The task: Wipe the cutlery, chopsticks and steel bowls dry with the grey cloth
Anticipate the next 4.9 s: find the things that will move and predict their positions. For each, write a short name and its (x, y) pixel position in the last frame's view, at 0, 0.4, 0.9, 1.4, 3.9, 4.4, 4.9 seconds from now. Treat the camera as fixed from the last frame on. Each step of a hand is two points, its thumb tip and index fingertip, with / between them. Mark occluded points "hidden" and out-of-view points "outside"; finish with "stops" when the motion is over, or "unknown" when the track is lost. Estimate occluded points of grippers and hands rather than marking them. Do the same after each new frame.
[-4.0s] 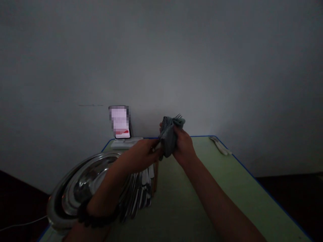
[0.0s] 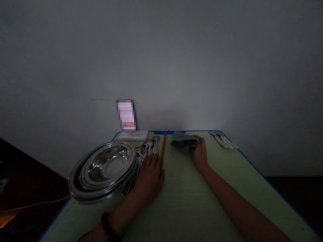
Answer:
grey cloth: (173, 146) (178, 146) (192, 143) (192, 148) (232, 147) hidden hidden
wooden chopstick: (164, 153) (164, 153) (171, 154) (184, 133) (217, 160) (211, 150) (207, 149)
left hand: (163, 170)/(162, 159) (163, 168)/(161, 166) (162, 163)/(161, 165) (171, 159)/(174, 160) (189, 181)/(189, 188) (187, 175)/(187, 179) (187, 175)/(187, 179)

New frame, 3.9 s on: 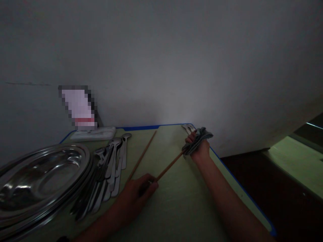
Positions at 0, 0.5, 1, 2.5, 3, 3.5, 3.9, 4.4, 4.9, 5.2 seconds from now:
grey cloth: (197, 141) hidden hidden (177, 152) (187, 145) (171, 155) (158, 163) (154, 163) stops
wooden chopstick: (171, 165) (163, 155) (165, 151) (170, 158) (169, 170) (157, 147) (147, 136) (176, 130) (188, 141) (190, 140)
left hand: (156, 182)/(157, 188) (153, 176)/(155, 180) (154, 176)/(156, 179) (158, 190)/(153, 206) (160, 197)/(150, 213) (150, 173)/(150, 186) (144, 165)/(144, 179) (155, 178)/(154, 189) (155, 181)/(154, 192) (155, 181)/(154, 192)

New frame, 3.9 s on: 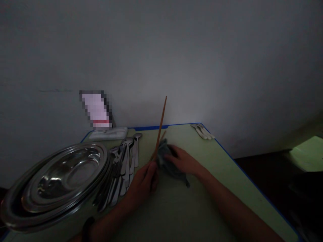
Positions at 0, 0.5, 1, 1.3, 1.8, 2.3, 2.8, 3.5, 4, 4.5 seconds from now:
grey cloth: (169, 161) (165, 161) (165, 161) (165, 161) (160, 162) (167, 158) (167, 158) (177, 146) (175, 144) (169, 144)
wooden chopstick: (159, 134) (187, 129) (199, 141) (200, 139) (203, 140) (202, 139) (202, 140) (201, 142) stops
wooden chopstick: (154, 153) (154, 153) (154, 153) (154, 153) (154, 153) (156, 153) (156, 155) (157, 147) (152, 134) (149, 140)
left hand: (156, 163)/(157, 177) (167, 176)/(167, 187) (167, 178)/(166, 189) (168, 179)/(166, 190) (146, 170)/(149, 164) (148, 170)/(147, 172) (150, 170)/(147, 173) (147, 161)/(147, 154) (146, 157)/(149, 154) (150, 160)/(152, 162)
right hand: (167, 152)/(165, 147) (184, 136)/(182, 136) (199, 142)/(199, 139) (202, 141)/(201, 139) (162, 179)/(159, 160) (203, 141)/(202, 138) (203, 141)/(202, 140) (176, 144)/(174, 140) (181, 139)/(177, 137) (181, 138)/(176, 135)

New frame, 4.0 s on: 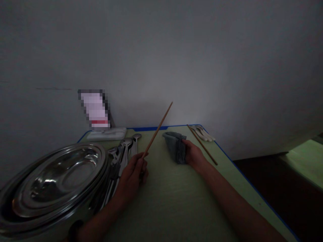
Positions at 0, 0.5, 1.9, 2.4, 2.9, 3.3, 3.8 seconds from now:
grey cloth: (175, 146) (170, 146) (152, 139) (167, 133) (181, 127) (173, 131) hidden
wooden chopstick: (154, 136) (151, 142) (152, 147) (153, 149) (166, 151) (160, 152) (163, 151)
left hand: (145, 159)/(148, 156) (150, 162)/(152, 164) (155, 170)/(158, 170) (156, 171)/(159, 172) (160, 175)/(163, 175) (158, 173)/(162, 174) (159, 173)/(161, 174)
right hand: (181, 141)/(178, 138) (182, 140)/(177, 137) (147, 134)/(150, 135) unknown

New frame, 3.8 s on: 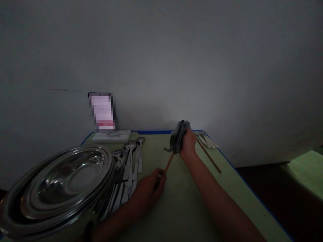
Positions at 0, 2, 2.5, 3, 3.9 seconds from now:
grey cloth: hidden (172, 143) (190, 136) (188, 137) (185, 138)
wooden chopstick: (172, 157) (168, 157) (178, 158) (173, 157) (175, 158)
left hand: (165, 179)/(165, 180) (165, 177)/(164, 190) (168, 184)/(165, 192) (166, 179)/(165, 187) (168, 182)/(165, 189)

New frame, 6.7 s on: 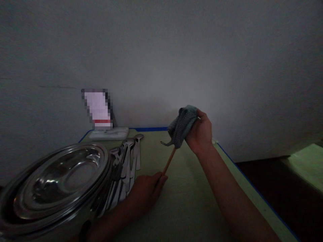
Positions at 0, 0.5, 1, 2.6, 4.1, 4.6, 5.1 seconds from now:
grey cloth: (182, 126) (184, 125) (158, 146) (164, 146) hidden hidden (157, 165)
wooden chopstick: (174, 151) (174, 151) (160, 147) (165, 146) (167, 152) (171, 147) (146, 137)
left hand: (165, 176)/(163, 184) (166, 177)/(165, 184) (157, 167)/(158, 177) (161, 169)/(164, 178) (163, 171)/(161, 185) (158, 167)/(161, 179) (148, 154)/(151, 158)
right hand: (195, 109)/(188, 109) (195, 110)/(186, 114) (163, 130)/(157, 135) (170, 129)/(166, 136) unknown

